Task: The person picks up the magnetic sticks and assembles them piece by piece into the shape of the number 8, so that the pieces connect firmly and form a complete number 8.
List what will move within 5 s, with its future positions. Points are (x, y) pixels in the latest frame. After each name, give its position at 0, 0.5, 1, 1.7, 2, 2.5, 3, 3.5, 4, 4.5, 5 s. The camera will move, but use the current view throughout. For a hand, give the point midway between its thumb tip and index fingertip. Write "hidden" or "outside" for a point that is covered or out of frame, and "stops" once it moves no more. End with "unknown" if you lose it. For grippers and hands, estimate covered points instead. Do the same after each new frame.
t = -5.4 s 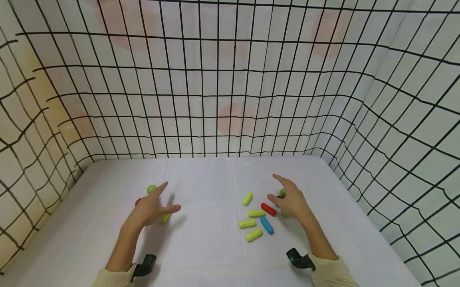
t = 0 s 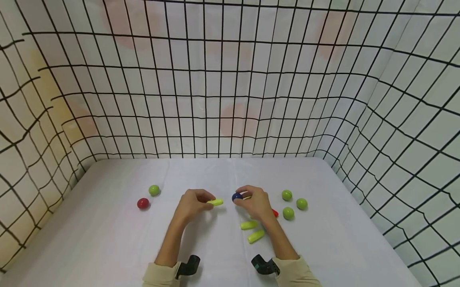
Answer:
dark blue magnetic ball: (236, 198) (235, 200) (232, 202) stops
left hand: (217, 203) (220, 203) (219, 203) (220, 205) (220, 206) (220, 206) (220, 206) (215, 201) (191, 194) (164, 192) (149, 195)
right hand: (238, 196) (236, 197) (234, 200) (233, 203) stops

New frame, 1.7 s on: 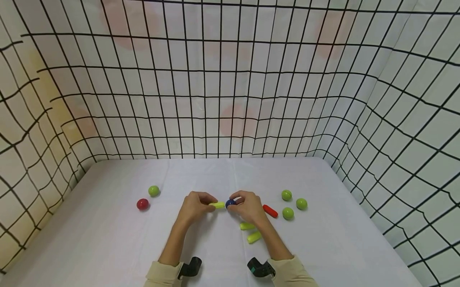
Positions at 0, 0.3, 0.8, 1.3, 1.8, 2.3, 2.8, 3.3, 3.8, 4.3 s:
left hand: (219, 206) (219, 207) (219, 206) (219, 206) (214, 202) (190, 194) (164, 193) (149, 195) (149, 200) (149, 200)

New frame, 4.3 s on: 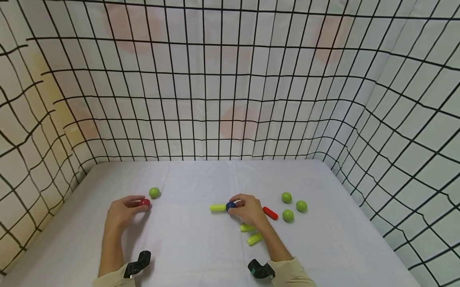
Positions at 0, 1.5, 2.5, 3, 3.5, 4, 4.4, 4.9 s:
red magnetic ball: (144, 204) (189, 206) (202, 208) (204, 208) stops
left hand: (149, 202) (193, 204) (206, 207) (208, 208) (209, 207) stops
right hand: (233, 206) (233, 206) (233, 205) (232, 206) (232, 206) (233, 205) (234, 203) (250, 193)

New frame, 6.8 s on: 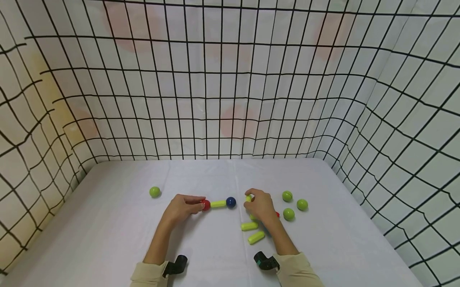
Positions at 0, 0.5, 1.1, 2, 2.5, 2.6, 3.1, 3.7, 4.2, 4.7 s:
yellow-green magnetic stick: (249, 200) (248, 200) (245, 197) (218, 208) (213, 213) (213, 214) (211, 216) stops
right hand: (249, 199) (247, 198) (246, 196) (221, 207) (216, 212) stops

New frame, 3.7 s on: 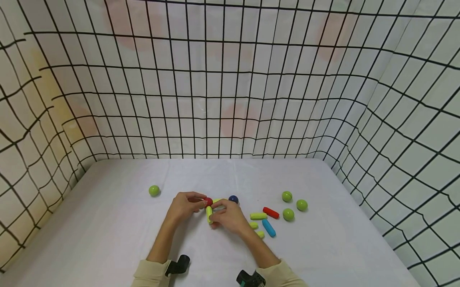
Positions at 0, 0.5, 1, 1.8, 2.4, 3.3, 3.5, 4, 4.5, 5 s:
left hand: (210, 200) (210, 200) (210, 200) (210, 200) (210, 200) (210, 200) (210, 200) (210, 200) (190, 187) (159, 182)
right hand: (213, 212) (213, 212) (212, 213) (212, 213) (215, 196) (213, 200) stops

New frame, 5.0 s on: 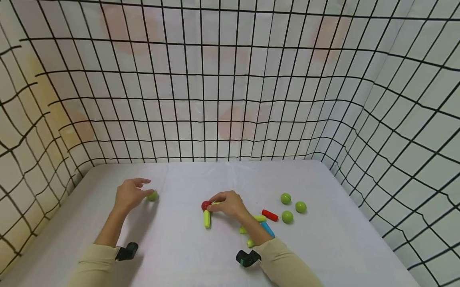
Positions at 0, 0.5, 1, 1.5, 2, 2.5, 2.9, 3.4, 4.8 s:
green magnetic ball: (152, 195) (153, 196) (169, 197) (189, 201) (199, 213) (203, 223) (205, 225) stops
left hand: (156, 186) (156, 193) (174, 195) (193, 199) (203, 211) (205, 219) (207, 221) (208, 221) (212, 220)
right hand: (213, 204) (212, 204) (212, 204) (213, 202) (213, 199) (213, 199) (213, 199) (213, 199) (233, 198)

